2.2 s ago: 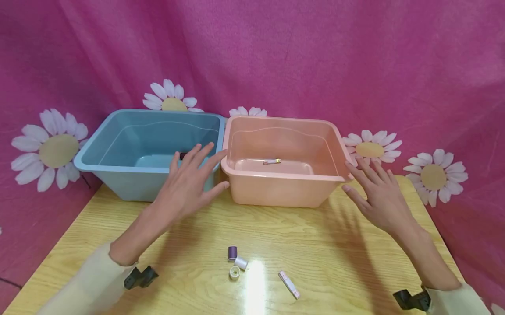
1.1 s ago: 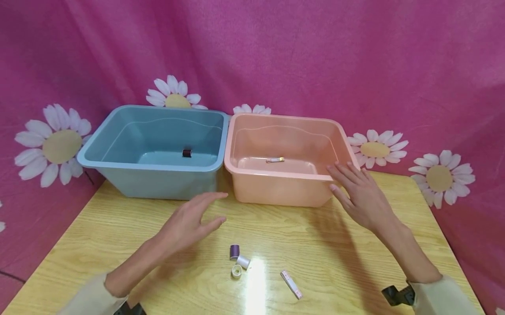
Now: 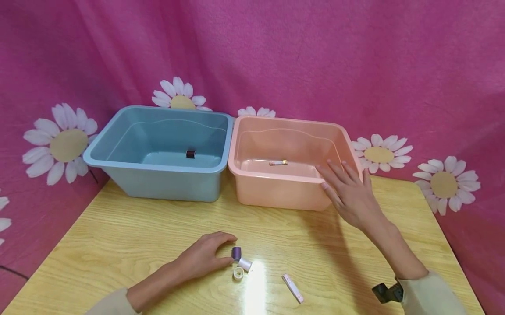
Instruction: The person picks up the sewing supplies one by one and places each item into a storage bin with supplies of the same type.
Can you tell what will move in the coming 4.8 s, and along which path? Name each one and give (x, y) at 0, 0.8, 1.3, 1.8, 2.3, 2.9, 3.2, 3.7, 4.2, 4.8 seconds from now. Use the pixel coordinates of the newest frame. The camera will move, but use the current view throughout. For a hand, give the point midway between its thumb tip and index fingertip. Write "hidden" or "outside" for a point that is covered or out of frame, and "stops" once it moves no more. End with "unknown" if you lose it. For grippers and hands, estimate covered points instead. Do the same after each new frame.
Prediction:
purple thread spool: (237, 253) (237, 252) (232, 247) (228, 235) (224, 218) (211, 189) (201, 174) (192, 151) (188, 138) (186, 132)
left hand: (240, 245) (241, 248) (237, 242) (233, 232) (227, 217) (213, 189) (204, 175) (197, 154) (192, 141) (191, 134)

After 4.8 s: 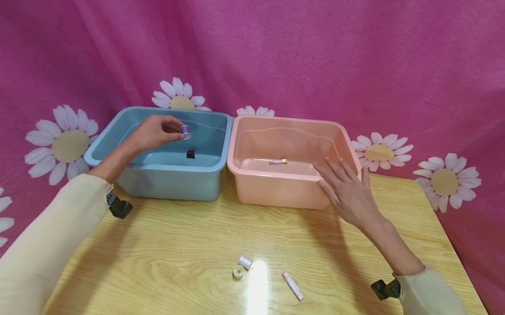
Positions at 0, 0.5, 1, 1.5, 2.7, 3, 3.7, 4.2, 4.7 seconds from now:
purple thread spool: (185, 132) (189, 142) (182, 155) (181, 157) hidden hidden hidden hidden hidden
left hand: (190, 134) (194, 143) (188, 156) (188, 158) (207, 148) (217, 161) (239, 205) (245, 234) (243, 259)

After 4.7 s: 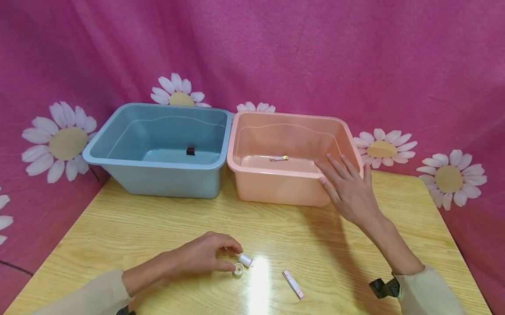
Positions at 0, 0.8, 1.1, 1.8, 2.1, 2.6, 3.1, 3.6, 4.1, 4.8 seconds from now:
yellow thread spool: (238, 270) (238, 270) (238, 271) (237, 271) (236, 262) (231, 237) (217, 203) (201, 175) (188, 154) (181, 135)
left hand: (243, 257) (242, 267) (243, 268) (243, 267) (241, 260) (236, 235) (222, 203) (207, 177) (196, 155) (189, 138)

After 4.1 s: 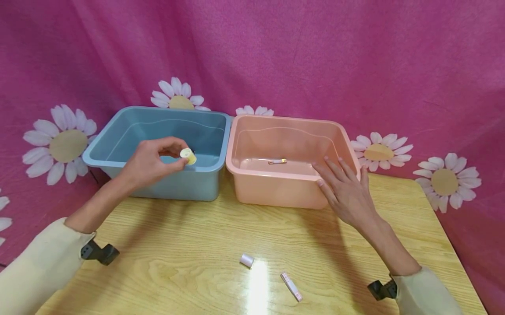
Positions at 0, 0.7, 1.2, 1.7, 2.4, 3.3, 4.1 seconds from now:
yellow thread spool: (188, 156) (181, 138) (179, 133) (176, 135) (180, 151) (179, 154) (187, 158)
left hand: (196, 158) (188, 141) (186, 135) (184, 137) (187, 153) (186, 157) (189, 148)

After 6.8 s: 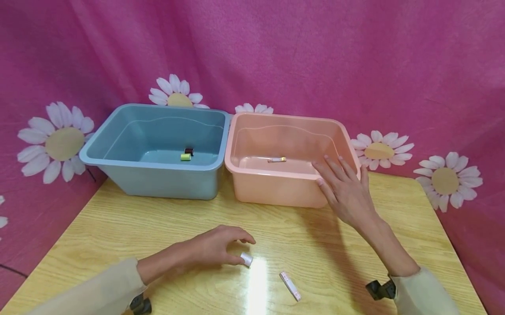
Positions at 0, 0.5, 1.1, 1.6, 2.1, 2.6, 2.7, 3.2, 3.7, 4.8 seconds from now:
white thread spool: (246, 259) (246, 259) (246, 260) (244, 252) (237, 227) (226, 201) (224, 196) (209, 167) (197, 152) (187, 137)
left hand: (254, 248) (252, 254) (252, 256) (251, 250) (243, 226) (230, 202) (228, 197) (213, 169) (203, 153) (194, 140)

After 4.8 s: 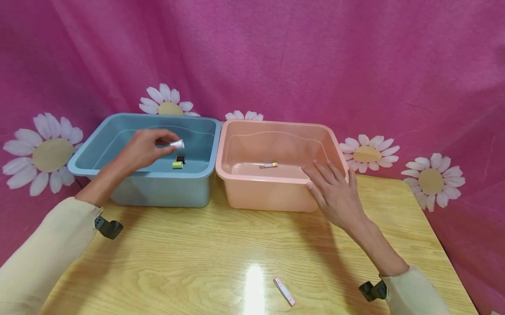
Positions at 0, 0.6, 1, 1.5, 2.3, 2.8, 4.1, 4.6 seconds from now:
white thread spool: (177, 144) (175, 147) (172, 153) (174, 157) (197, 163) stops
left hand: (185, 147) (183, 149) (180, 154) (181, 159) (181, 152) (192, 152) (257, 228) (276, 260)

